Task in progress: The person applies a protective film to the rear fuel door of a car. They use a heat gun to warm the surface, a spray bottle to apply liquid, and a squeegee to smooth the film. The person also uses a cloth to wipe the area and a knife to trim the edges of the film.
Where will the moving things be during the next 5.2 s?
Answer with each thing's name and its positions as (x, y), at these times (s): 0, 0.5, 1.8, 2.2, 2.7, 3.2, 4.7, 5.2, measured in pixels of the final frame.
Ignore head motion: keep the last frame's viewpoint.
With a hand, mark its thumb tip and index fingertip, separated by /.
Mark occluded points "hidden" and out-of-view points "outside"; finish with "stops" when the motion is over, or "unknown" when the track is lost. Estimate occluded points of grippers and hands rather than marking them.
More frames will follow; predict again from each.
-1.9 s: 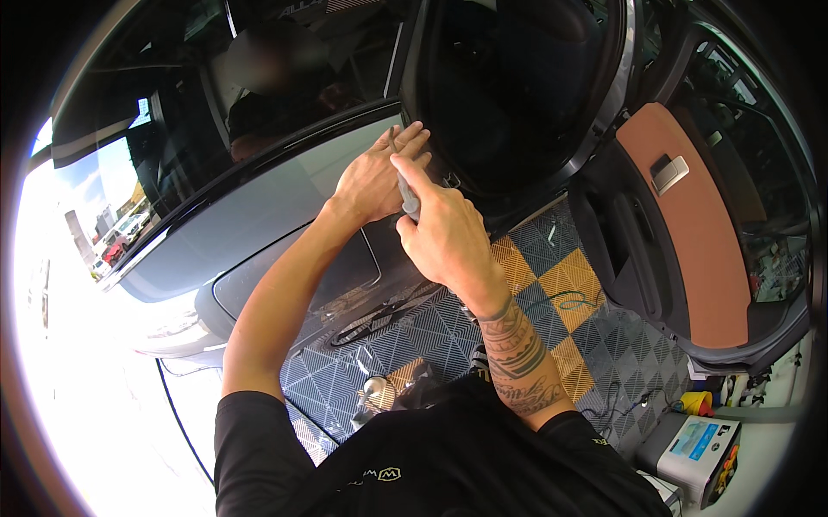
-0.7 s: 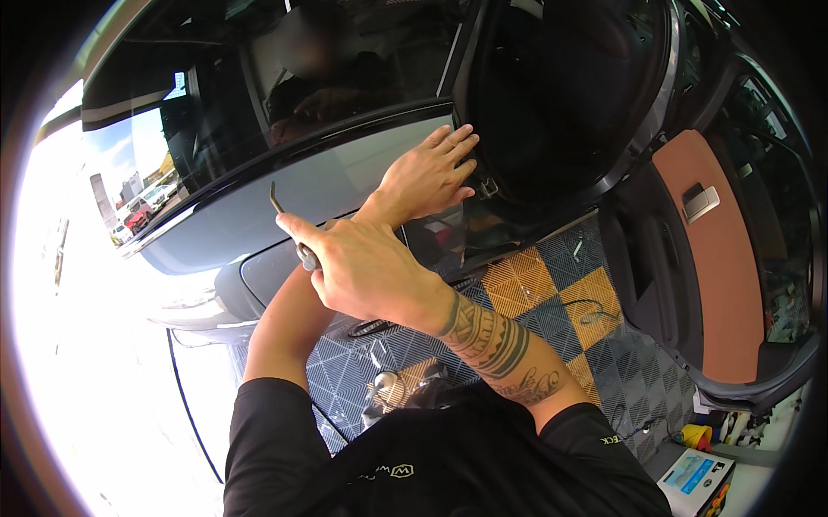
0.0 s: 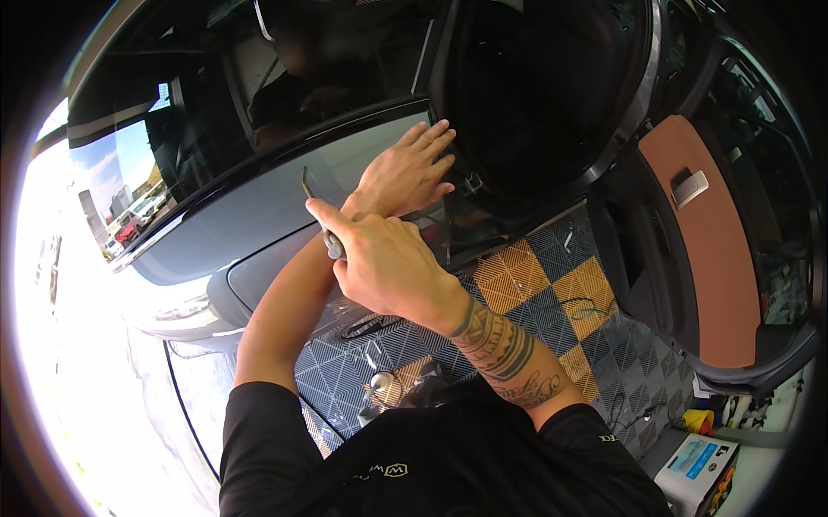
gray-handled tool with bent metal tip: (325, 225) (349, 216) (386, 201) (395, 196) (412, 186) (413, 186) (603, 226) (622, 247)
left hand: (451, 187)/(451, 154) (452, 187)/(450, 154) (450, 186)/(449, 155) (451, 186)/(447, 155) (446, 184)/(446, 157) (445, 185)/(446, 156) (444, 431)/(429, 429) (500, 439)/(489, 436)
right hand: (342, 256)/(324, 201) (365, 250)/(352, 194) (400, 236)/(385, 175) (409, 232)/(395, 171) (423, 221)/(408, 156) (425, 221)/(410, 157) (598, 243)/(606, 233) (612, 244)/(620, 247)

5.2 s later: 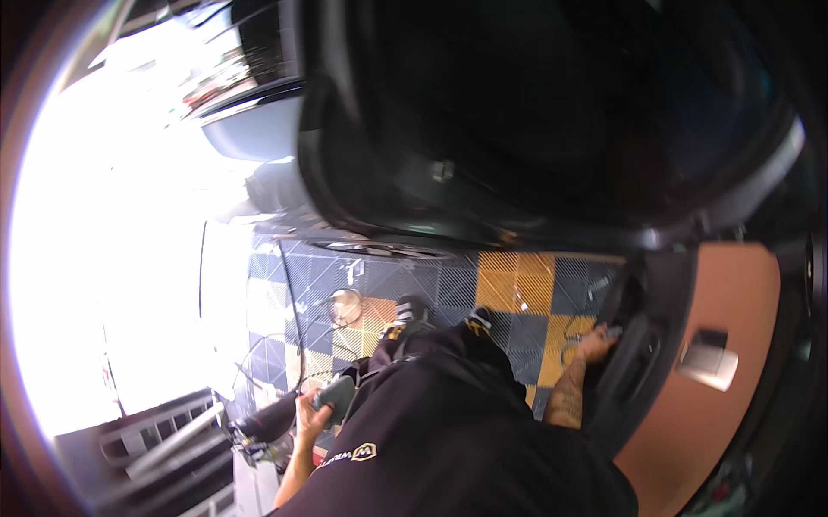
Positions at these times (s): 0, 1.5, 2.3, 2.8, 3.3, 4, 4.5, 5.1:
gray-green cloth: (336, 398) (240, 186) (253, 175) (223, 185) (223, 212) (406, 225) (236, 154) (161, 202)
left hand: (324, 405)/(324, 397) (249, 191)/(236, 165) (256, 177)/(250, 170) (226, 186)/(222, 177) (186, 160)/(192, 162) (323, 202)/(335, 190) (219, 220)/(223, 211) (160, 239)/(166, 221)
right hand: (603, 321)/(613, 330) (344, 179)/(348, 164) (442, 211)/(445, 201) (459, 234)/(463, 225) (474, 250)/(477, 243) (498, 219)/(468, 221) (174, 182)/(172, 159) (152, 168)/(148, 163)

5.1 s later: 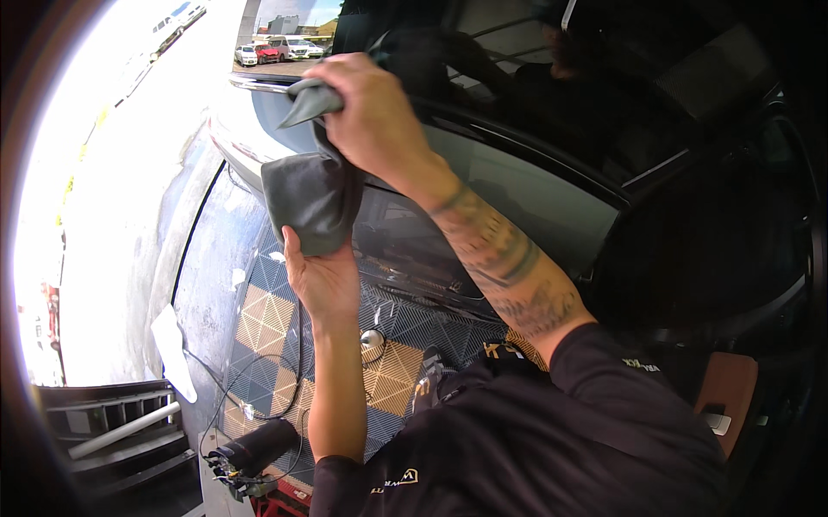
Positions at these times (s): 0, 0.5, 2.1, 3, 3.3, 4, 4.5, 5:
gray-green cloth: (314, 174) (403, 202) (601, 367) (460, 389) (390, 318) (293, 131) (355, 159) (326, 166)
yellow squeegee: hidden hidden hidden (667, 327) (631, 307) (613, 328) (629, 324) (647, 342)
left hand: (283, 234)/(294, 205) (379, 246)/(393, 220) (563, 394)/(564, 394) (397, 443)/(391, 369) (418, 313)/(388, 290) (292, 113)/(275, 82) (398, 160)/(371, 114) (364, 197)/(342, 162)
right hand: (334, 111)/(324, 97) (365, 164)/(352, 112) (620, 343)/(611, 341) (671, 323)/(663, 313) (643, 290)/(627, 282) (626, 313)/(629, 298) (647, 310)/(646, 299) (665, 330)/(664, 319)

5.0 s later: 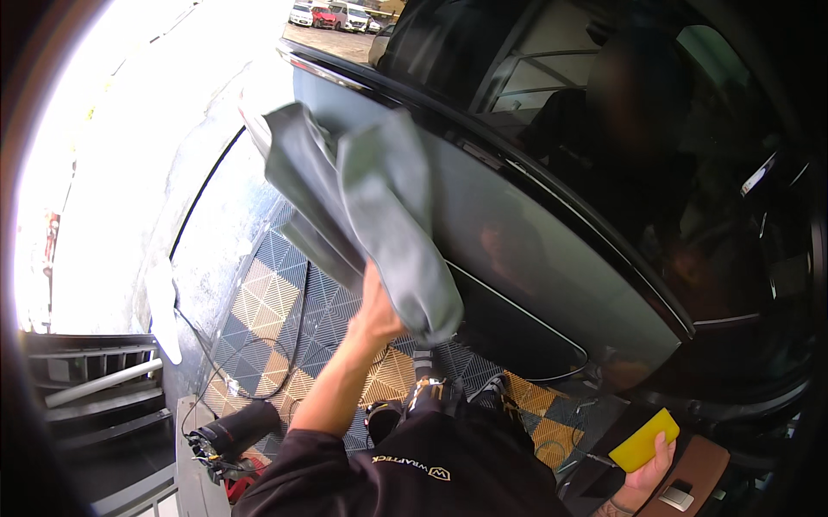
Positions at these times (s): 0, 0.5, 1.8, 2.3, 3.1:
gray-green cloth: (369, 213) (294, 173) (415, 290) (370, 234) (333, 182)
yellow squeegee: (643, 441) (630, 453) (652, 394) (609, 433) (603, 448)
left hand: (411, 262)/(390, 212) (254, 145)/(258, 130) (429, 256)/(396, 239) (404, 185)/(372, 142) (329, 147)/(314, 122)
right hand: (661, 436)/(663, 424) (644, 443)/(646, 434) (651, 390)/(644, 383) (608, 430)/(603, 425) (603, 441)/(599, 436)

